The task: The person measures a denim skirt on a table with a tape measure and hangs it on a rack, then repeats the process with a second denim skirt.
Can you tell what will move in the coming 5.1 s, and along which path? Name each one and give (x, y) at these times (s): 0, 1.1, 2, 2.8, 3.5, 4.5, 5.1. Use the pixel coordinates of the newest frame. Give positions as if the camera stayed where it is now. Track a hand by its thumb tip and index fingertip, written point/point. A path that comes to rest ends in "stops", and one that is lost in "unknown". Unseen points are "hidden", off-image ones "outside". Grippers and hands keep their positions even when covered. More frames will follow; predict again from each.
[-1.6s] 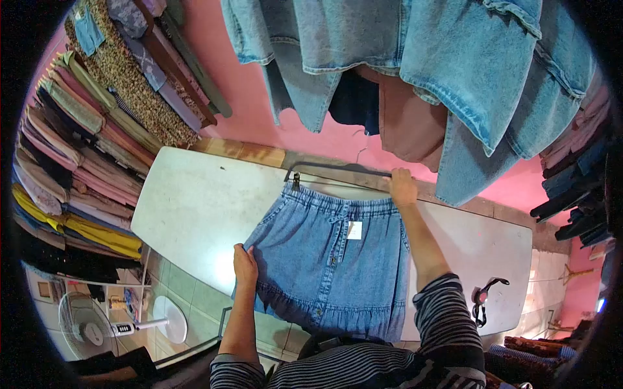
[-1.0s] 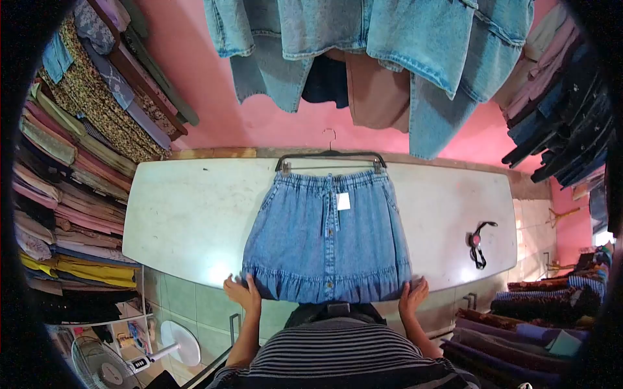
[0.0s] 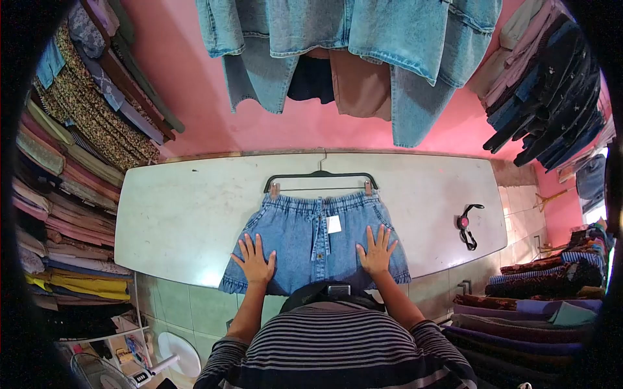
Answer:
retractable tape measure with black strap: (463, 222) (463, 222) (465, 219) (376, 220) (319, 206) (381, 175) (391, 182)
left hand: (273, 254)/(256, 237) (278, 251)/(260, 233) (274, 244)/(256, 233) (286, 202)/(270, 184) (313, 208)/(315, 205) (260, 177)/(250, 179) (255, 176)/(251, 176)
right hand: (359, 246)/(372, 228) (362, 251)/(379, 234) (458, 218)/(468, 212) (369, 226)/(374, 202) (310, 211)/(319, 202) (377, 180)/(378, 181) (381, 183)/(392, 161)

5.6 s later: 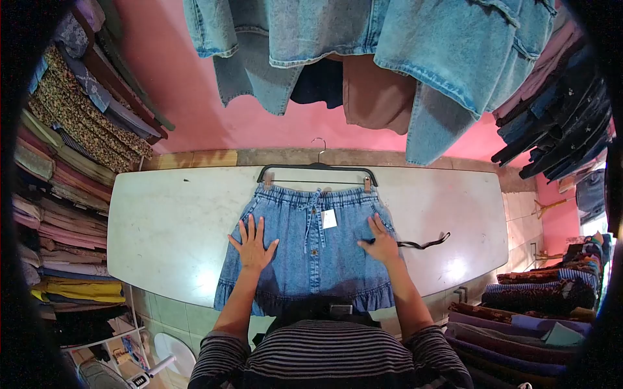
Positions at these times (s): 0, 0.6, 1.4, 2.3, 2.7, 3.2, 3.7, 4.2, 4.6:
retractable tape measure with black strap: (377, 242) (379, 219) (335, 269) (349, 251) (413, 237) (413, 238) (439, 265) (439, 338) (399, 309)
left hand: (276, 241)/(260, 218) (276, 227)/(260, 205) (286, 265)/(278, 249) (226, 241)/(214, 240) (227, 241)/(214, 240) (226, 241)/(217, 242) (226, 242)/(221, 240) (270, 180)/(262, 167) (281, 167)/(275, 157)
right hand: (361, 244)/(374, 215) (362, 216)/(371, 188) (336, 260)/(330, 265) (341, 254)/(342, 251) (406, 236)/(408, 235) (406, 237)/(408, 236) (428, 264)/(447, 246) (430, 333)/(439, 327) (392, 296)/(397, 288)

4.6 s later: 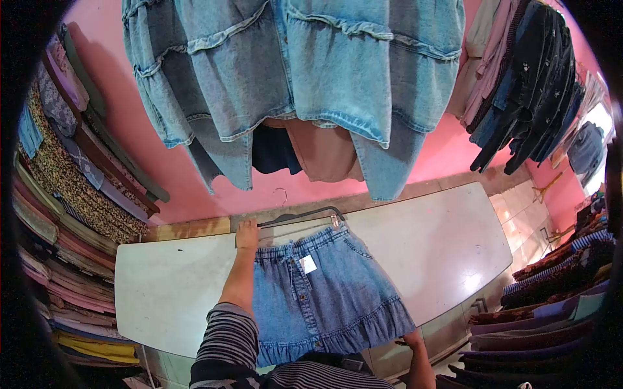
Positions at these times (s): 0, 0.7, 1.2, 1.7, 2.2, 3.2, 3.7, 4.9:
light blue denim skirt on clip hanger: (313, 292) (333, 326) (356, 287) (304, 288) (285, 289) (295, 288) (295, 289) (293, 283)
retractable tape measure with black strap: (406, 340) (430, 359) (474, 227) (374, 295) (356, 318) (410, 244) (414, 239) (247, 346)
left hand: (260, 230)/(253, 222) (243, 332)/(228, 332) (176, 330)/(181, 334) (168, 329)/(172, 337) (158, 322)/(158, 327) (247, 350)/(224, 348) (252, 348)/(227, 346) (242, 346)/(248, 345)
right hand: (396, 330)/(400, 321) (440, 344)/(438, 341) (454, 176)/(467, 159) (356, 305)/(361, 293) (336, 330)/(344, 317) (402, 233)/(403, 219) (408, 230)/(406, 216) (240, 347)/(247, 341)

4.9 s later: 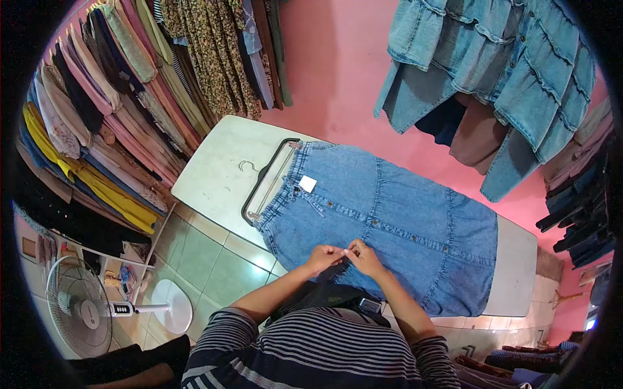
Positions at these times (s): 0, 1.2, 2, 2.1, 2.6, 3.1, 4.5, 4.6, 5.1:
retractable tape measure with black strap: (349, 254) (402, 258) (426, 258) (426, 258) (425, 259) (425, 257) (504, 281) (504, 281) (505, 275)
left hand: (344, 252)/(346, 254) (277, 195)/(274, 196) (276, 195)/(273, 195) (278, 196)/(273, 194) (408, 270)/(409, 251) (414, 269)/(412, 252) (410, 262)/(410, 252) (410, 262)/(410, 252) (409, 271)/(412, 252)
right hand: (345, 251)/(351, 249) (396, 258)/(398, 257) (420, 257)/(423, 259) (420, 258)/(423, 258) (419, 257)/(419, 256) (422, 258)/(419, 255) (494, 283)/(492, 283) (494, 282)/(493, 283) (493, 275)/(499, 269)

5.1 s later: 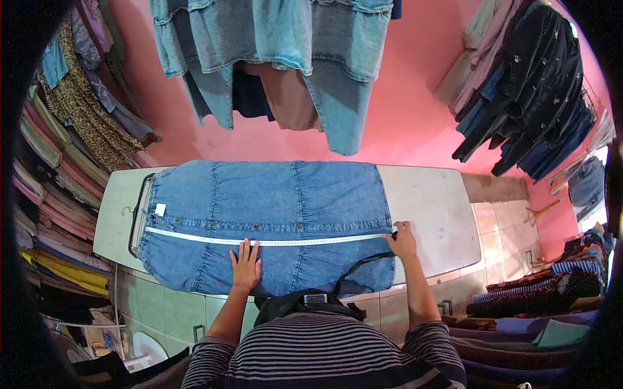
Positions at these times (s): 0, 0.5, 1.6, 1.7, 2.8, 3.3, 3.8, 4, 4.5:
light blue denim skirt on clip hanger: (265, 226) (265, 226) (265, 226) (265, 226) (261, 225) (252, 248) (256, 267) (267, 271) (337, 288)
retractable tape measure with black strap: (394, 235) (372, 243) (415, 237) (411, 243) (410, 249) stops
left hand: (259, 262)/(254, 243) (259, 261)/(248, 241) (258, 264)/(250, 246) (257, 271)/(250, 252) (136, 237)/(129, 229) (123, 244)/(124, 249) (141, 246)/(137, 249) (204, 270)/(186, 264) (361, 301)/(341, 291)
right hand: (385, 238)/(393, 228) (358, 250)/(381, 221) (408, 236)/(418, 230) (400, 243)/(411, 236) (297, 262)/(319, 244) (283, 326)/(294, 312) (324, 304)/(336, 294) (349, 314)/(353, 307) (423, 316)/(454, 306)

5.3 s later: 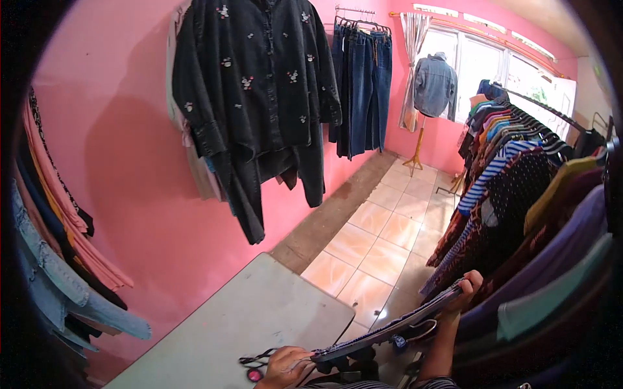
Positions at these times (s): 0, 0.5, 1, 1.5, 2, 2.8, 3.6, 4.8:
light blue denim skirt on clip hanger: (380, 340) (409, 249) (389, 195) (410, 150) (414, 135) (404, 115) (403, 107) (382, 83)
bunch of dark blue jeans on hangers: (362, 89) (362, 89) (362, 89) (362, 89) (362, 89) (362, 89) (362, 89) (352, 63)
left hand: (318, 366)/(312, 360) (358, 268)/(353, 265) (355, 206)/(347, 209) (386, 145)/(383, 148) (395, 132)/(390, 136) (391, 108)/(387, 110) (391, 94)/(387, 96) (375, 112)/(371, 108)
right hand: (456, 282)/(462, 284) (447, 200)/(451, 199) (415, 160)/(418, 158) (437, 138)/(439, 137) (426, 121)/(428, 121) (417, 106)/(419, 106) (412, 94)/(413, 92) (385, 63)/(386, 62)

